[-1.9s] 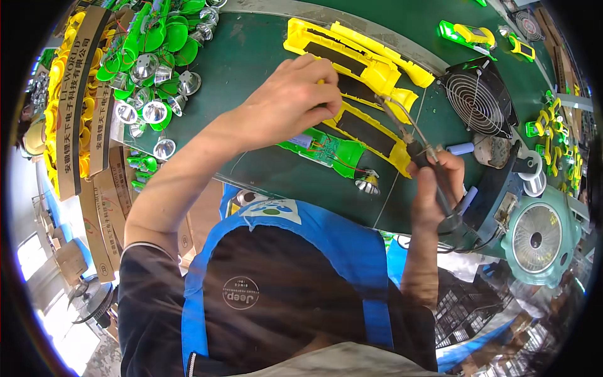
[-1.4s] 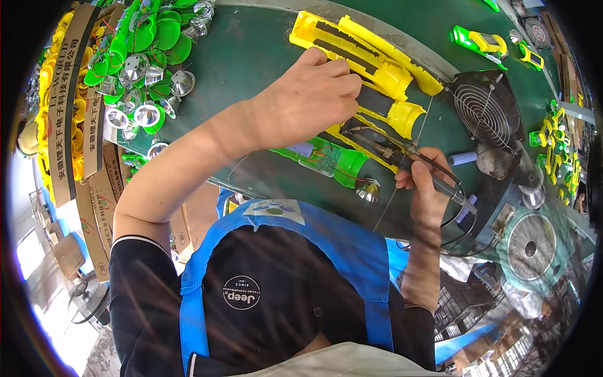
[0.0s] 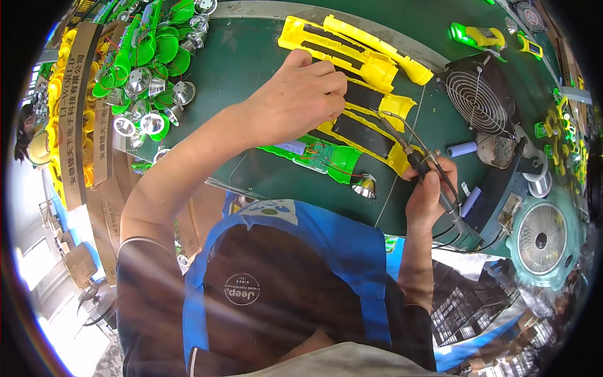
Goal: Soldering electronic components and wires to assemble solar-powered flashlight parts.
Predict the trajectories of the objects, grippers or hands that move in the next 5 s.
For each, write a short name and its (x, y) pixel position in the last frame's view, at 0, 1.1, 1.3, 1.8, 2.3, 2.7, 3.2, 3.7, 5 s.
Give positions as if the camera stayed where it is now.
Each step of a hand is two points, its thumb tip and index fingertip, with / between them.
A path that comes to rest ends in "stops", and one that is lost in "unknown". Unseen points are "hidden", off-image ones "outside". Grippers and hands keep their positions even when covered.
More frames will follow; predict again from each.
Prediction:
soldering iron with solder feed tube: (420, 164) (422, 164) (422, 164) (432, 162) (414, 152) (424, 168) (417, 165) (445, 174) (429, 177)
yellow flashlight shell with solar panel: (366, 137) (366, 137) (366, 137) (366, 137) (351, 139) stops
left hand: (326, 115)/(326, 115) (327, 113)/(327, 112) (327, 116)/(328, 114) (315, 153)/(325, 147) (353, 153)/(359, 151) (347, 143)/(350, 145) (344, 144)/(343, 148) (345, 145)/(348, 146) (276, 170)/(282, 157)
right hand: (431, 173)/(430, 161) (437, 174)/(434, 161) (437, 175)/(434, 160) (444, 175)/(443, 159) (432, 168)/(425, 149) (436, 166)/(433, 160) (423, 163)/(425, 157) (450, 188)/(451, 173) (442, 192)/(440, 173)

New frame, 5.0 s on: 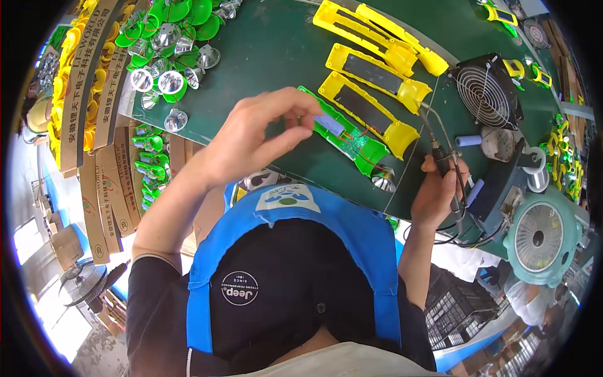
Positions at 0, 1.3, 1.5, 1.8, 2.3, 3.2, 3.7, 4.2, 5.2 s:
soldering iron with solder feed tube: (441, 160) (409, 171) (421, 171) (448, 170) (437, 120) (444, 137) (436, 148) (434, 113) (413, 172)
yellow flashlight shell with solar panel: (366, 111) (366, 111) (366, 111) (377, 117) (350, 133) outside stops
green flashlight shell with battery, circuit and reflector: (347, 138) (347, 138) (347, 138) (356, 142) (348, 147) (424, 6) stops
green flashlight shell with battery, circuit and reflector: hidden hidden hidden hidden hidden outside outside (342, 111) (357, 119)
left hand: (300, 135)/(309, 121) (336, 139)/(336, 139) (336, 137)/(337, 139) (350, 121)/(359, 115) (299, 142)/(324, 118) outside outside (326, 144)/(321, 88) (352, 123)/(357, 118)
right hand: (453, 173)/(450, 158) (417, 171)/(418, 159) (434, 173)/(430, 161) (459, 179)/(453, 158) (422, 115)/(441, 105) (435, 145)/(446, 138) (422, 142)/(439, 137) (421, 115)/(442, 103) (420, 175)/(422, 171)

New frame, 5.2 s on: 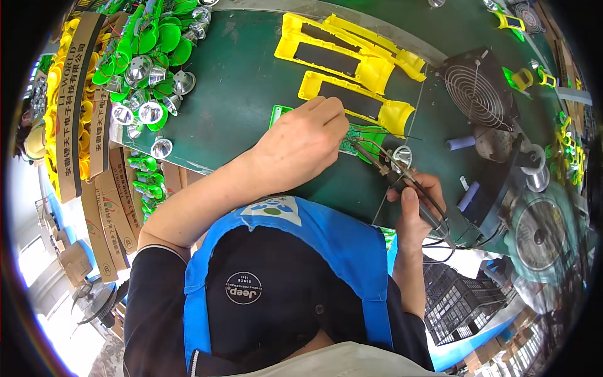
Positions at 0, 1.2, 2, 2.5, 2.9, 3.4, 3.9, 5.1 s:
soldering iron with solder feed tube: (399, 183) (396, 182) (426, 176) (414, 134) (414, 150) (407, 141) (407, 146) (439, 123)
yellow flashlight shell with solar panel: (353, 102) (353, 102) (353, 102) (353, 102) (353, 102) (353, 102) (353, 102) (364, 127)
green flashlight shell with battery, circuit and reflector: (334, 135) (334, 135) (325, 144) (314, 147) stops
left hand: (331, 138)/(335, 134) (334, 139)/(334, 133) (318, 141)/(323, 132) (338, 117)/(338, 114) (316, 103)/(315, 100) (321, 110)/(318, 108) (321, 108)/(316, 107) (338, 141)/(339, 138)
right hand: (407, 187)/(410, 181) (404, 187)/(409, 181) (434, 192)/(440, 178) (398, 143)/(423, 132) (408, 153)/(421, 143) (401, 132)/(401, 129) (406, 140)/(407, 133) (451, 138)/(448, 120)

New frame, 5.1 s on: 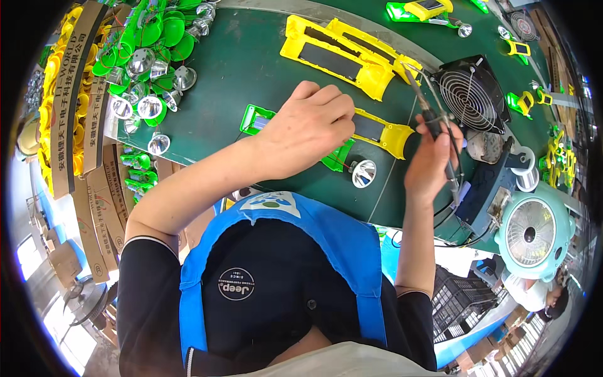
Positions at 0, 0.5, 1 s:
soldering iron with solder feed tube: (433, 125) (428, 152) (408, 150)
yellow flashlight shell with solar panel: (364, 127) (337, 123) (336, 125)
right hand: (445, 139)/(442, 123) (441, 152)/(428, 145) (413, 147)/(413, 142)

